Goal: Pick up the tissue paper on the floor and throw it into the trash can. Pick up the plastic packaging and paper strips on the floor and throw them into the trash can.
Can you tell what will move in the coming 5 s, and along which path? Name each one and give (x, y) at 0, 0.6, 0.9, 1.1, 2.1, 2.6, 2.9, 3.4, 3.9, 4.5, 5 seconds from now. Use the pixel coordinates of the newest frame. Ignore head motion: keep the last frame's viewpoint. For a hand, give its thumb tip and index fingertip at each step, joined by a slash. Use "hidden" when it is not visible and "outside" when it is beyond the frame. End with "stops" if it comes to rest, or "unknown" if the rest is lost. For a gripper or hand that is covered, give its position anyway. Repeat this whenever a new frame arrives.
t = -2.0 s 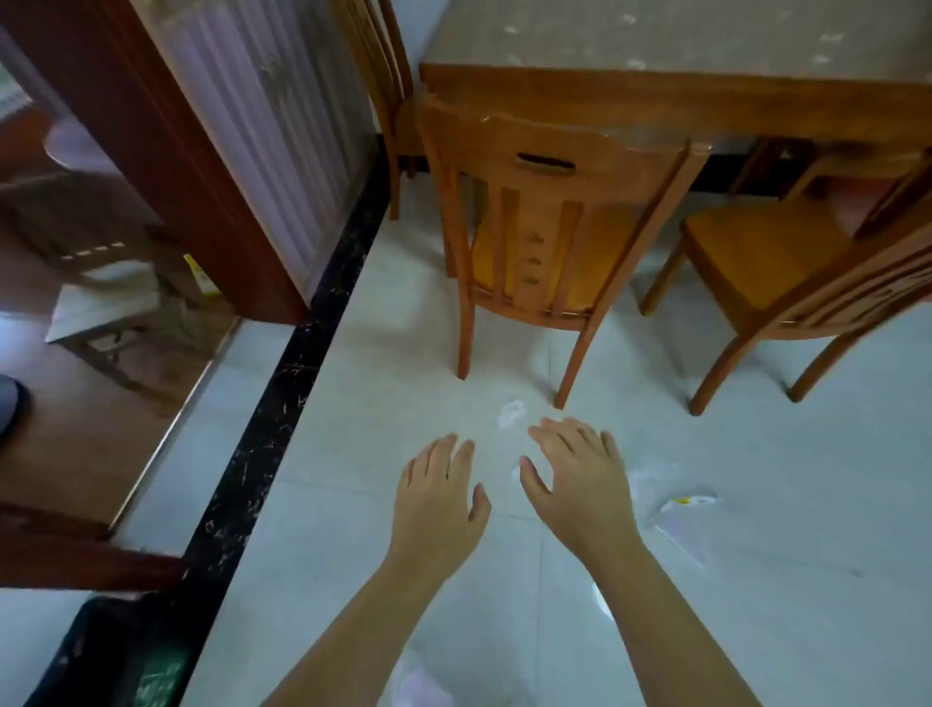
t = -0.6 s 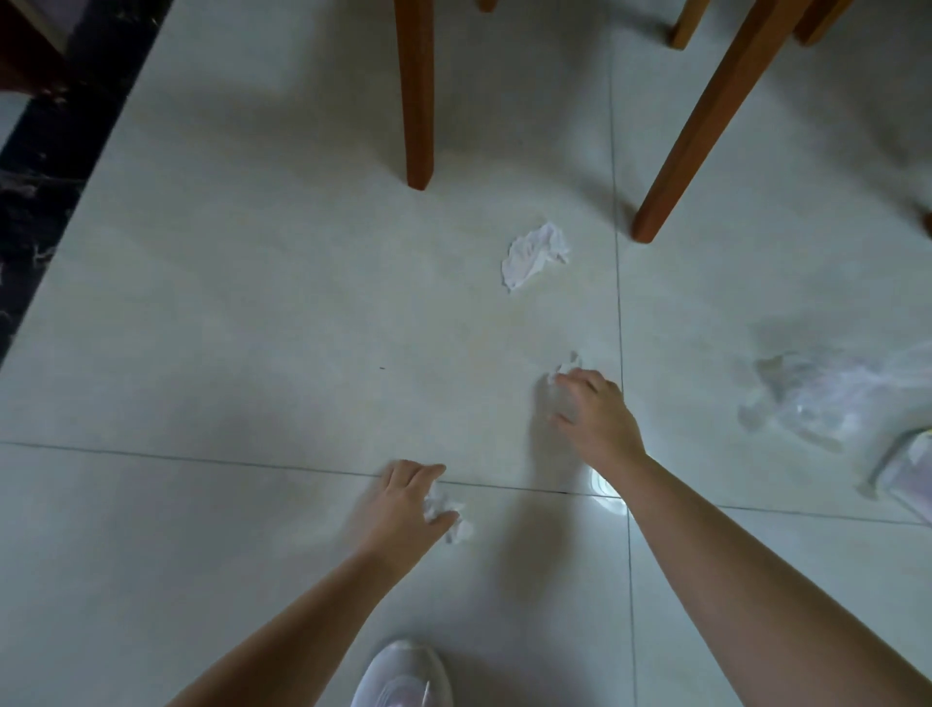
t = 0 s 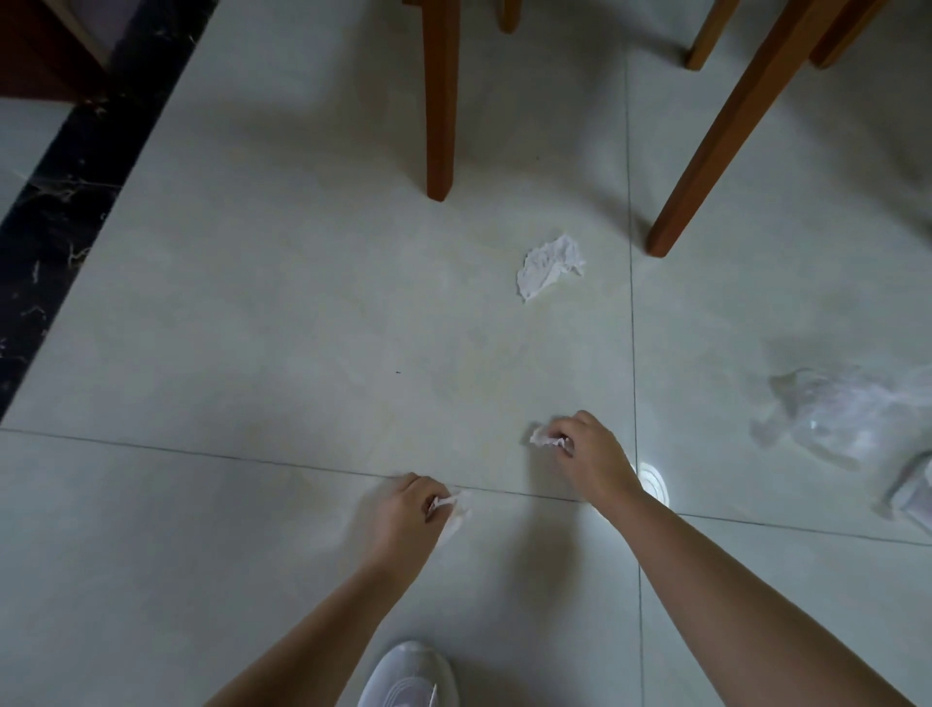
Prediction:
crumpled white tissue: (451, 512) outside hidden hidden hidden hidden hidden hidden hidden hidden hidden
small crumpled white tissue: (548, 437) (641, 440) hidden hidden hidden hidden hidden hidden hidden hidden hidden
left hand: (445, 505)/(447, 503) (195, 626)/(174, 682) unknown
right hand: (563, 443)/(545, 441) (662, 505)/(624, 456) unknown

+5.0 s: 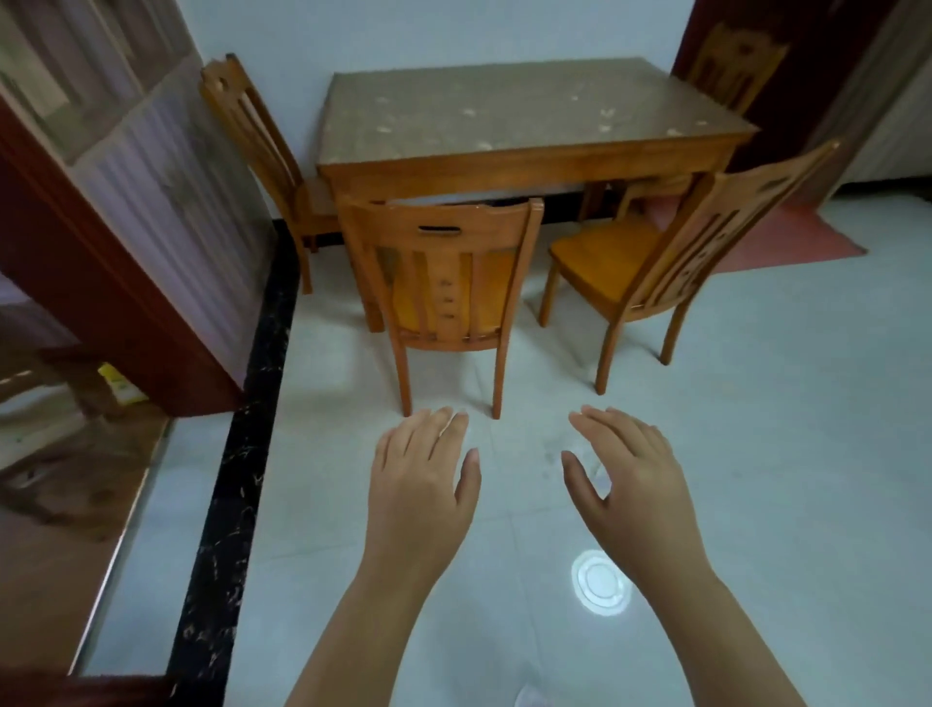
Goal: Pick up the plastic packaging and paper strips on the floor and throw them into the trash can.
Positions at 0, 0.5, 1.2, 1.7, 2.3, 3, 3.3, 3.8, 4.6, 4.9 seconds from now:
clear plastic bag: (575, 457) (575, 457) (575, 457) (575, 457) (578, 458) (572, 445) (569, 426) (615, 380) (683, 290) (620, 301)
white and yellow paper strip: (611, 462) (611, 462) (611, 462) (611, 462) (612, 461) (601, 451) (604, 431) (648, 377) (747, 270) (685, 280)
left hand: (469, 449)/(459, 418) (606, 358)/(597, 345) (594, 396)/(587, 392) (576, 438)/(572, 431) (574, 452)/(571, 444) (565, 445)/(566, 444) (562, 427)/(563, 424) (604, 384)/(605, 381) (672, 301)/(671, 292) (608, 322)/(618, 310)
right hand: (570, 451)/(573, 421) (701, 355)/(703, 346) (633, 409)/(636, 408) (610, 461)/(615, 453) (598, 469)/(603, 463) (598, 456)/(596, 452) (602, 432)/(603, 426) (645, 378)/(649, 372) (738, 275)/(743, 265) (676, 289)/(682, 276)

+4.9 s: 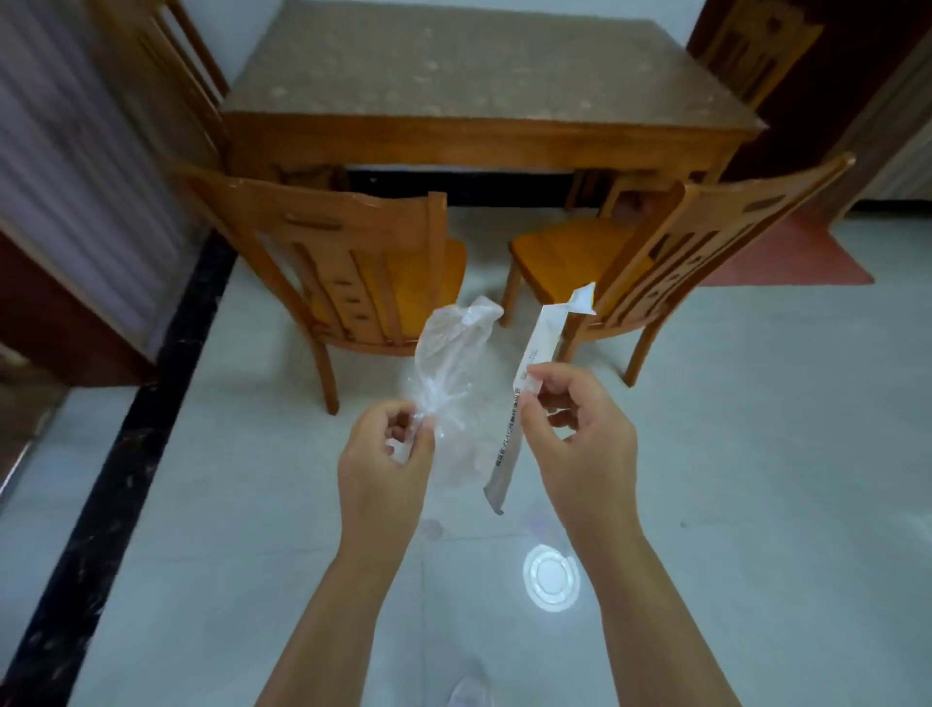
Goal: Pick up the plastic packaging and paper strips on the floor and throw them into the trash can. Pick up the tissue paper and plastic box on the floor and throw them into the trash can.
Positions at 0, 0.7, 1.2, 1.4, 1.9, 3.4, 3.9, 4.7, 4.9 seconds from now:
clear plastic bag: (451, 386) outside hidden outside outside outside hidden hidden hidden
white and yellow paper strip: (529, 382) outside hidden outside outside outside hidden hidden hidden
left hand: (427, 418)/(426, 413) outside unknown
right hand: (519, 391)/(520, 378) outside unknown

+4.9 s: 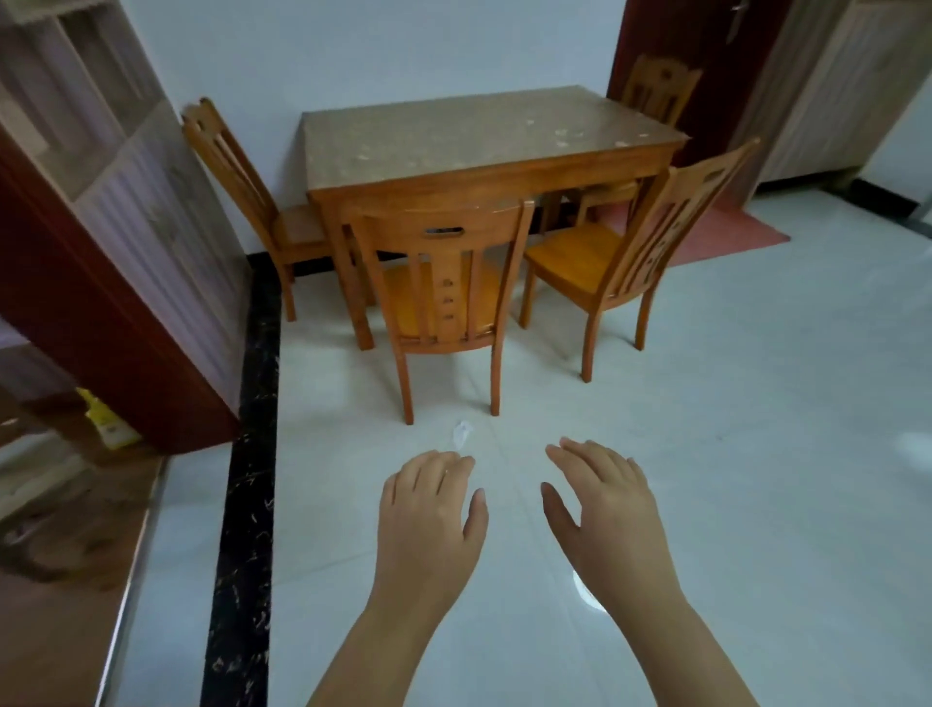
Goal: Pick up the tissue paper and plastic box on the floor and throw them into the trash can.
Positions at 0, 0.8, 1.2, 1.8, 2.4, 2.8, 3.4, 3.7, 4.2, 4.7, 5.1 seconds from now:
large crumpled white tissue: (462, 433) (462, 433) (462, 433) (462, 433) (462, 433) (462, 433) (462, 433) (462, 433) (464, 431) (474, 445) (488, 447)
translucent plastic box: (616, 468) (616, 468) (616, 468) (616, 468) (616, 468) (609, 457) (539, 430) (516, 428) (509, 426) (512, 433) (521, 438)
left hand: (476, 489)/(471, 470) (540, 316)/(534, 324) (578, 308)/(570, 314) (587, 354)/(577, 367) (569, 423)/(566, 422) (560, 427)/(555, 431) (503, 437)/(496, 439) (481, 443)/(472, 445) (468, 445)/(458, 435) (475, 466)/(474, 457) (483, 460)/(484, 455)
right hand: (551, 488)/(554, 454) (586, 349)/(591, 325) (624, 333)/(629, 313) (617, 418)/(621, 397) (619, 480)/(620, 458) (612, 460)/(612, 445) (541, 429)/(538, 415) (519, 427)/(515, 412) (511, 424)/(508, 410) (514, 430)/(511, 418) (523, 436)/(520, 422)

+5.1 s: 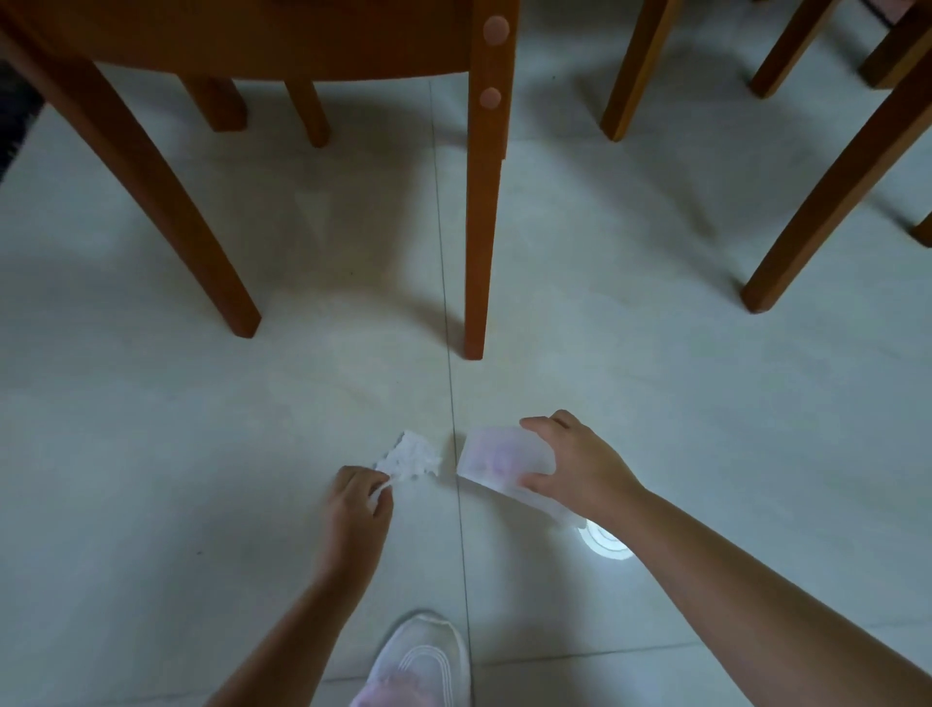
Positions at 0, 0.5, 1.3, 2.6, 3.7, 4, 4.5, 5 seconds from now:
large crumpled white tissue: (406, 461) (441, 370) hidden hidden hidden hidden hidden hidden
translucent plastic box: (510, 464) (602, 372) hidden hidden hidden hidden hidden hidden
left hand: (380, 498)/(384, 489) (379, 400)/(385, 397) unknown
right hand: (517, 471)/(520, 412) (598, 404)/(624, 340) unknown

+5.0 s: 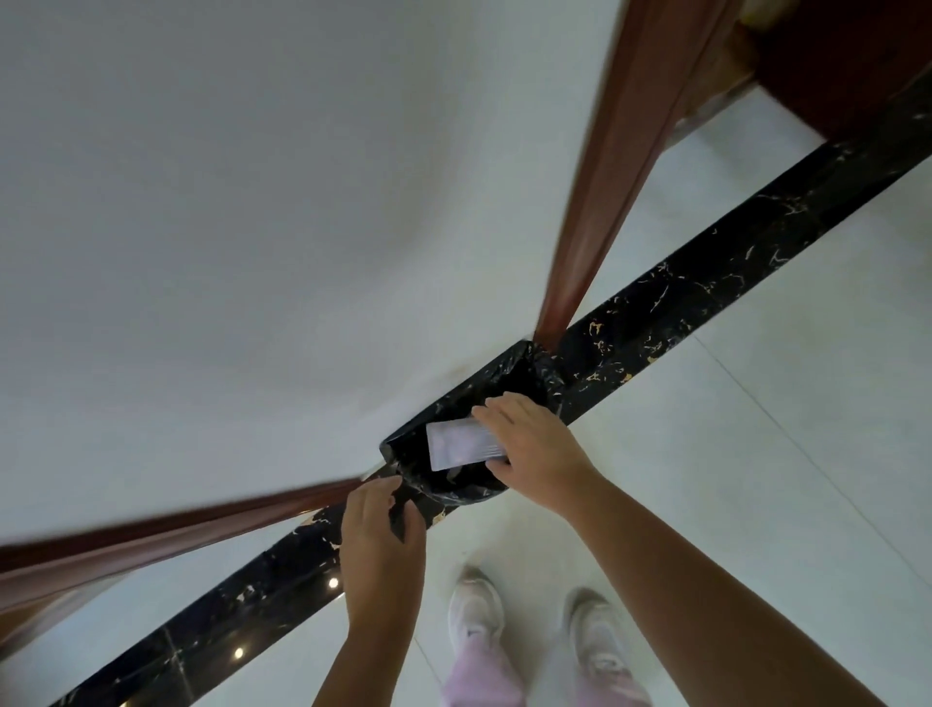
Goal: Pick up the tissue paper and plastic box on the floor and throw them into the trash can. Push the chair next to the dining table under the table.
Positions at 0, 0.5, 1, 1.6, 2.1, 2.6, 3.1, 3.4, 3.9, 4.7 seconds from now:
translucent plastic box: (466, 442) (588, 449) hidden hidden hidden hidden hidden hidden hidden hidden
left hand: (405, 507)/(401, 482) (573, 466)/(543, 408) unknown
right hand: (489, 449)/(473, 399) (622, 396)/(623, 333) unknown

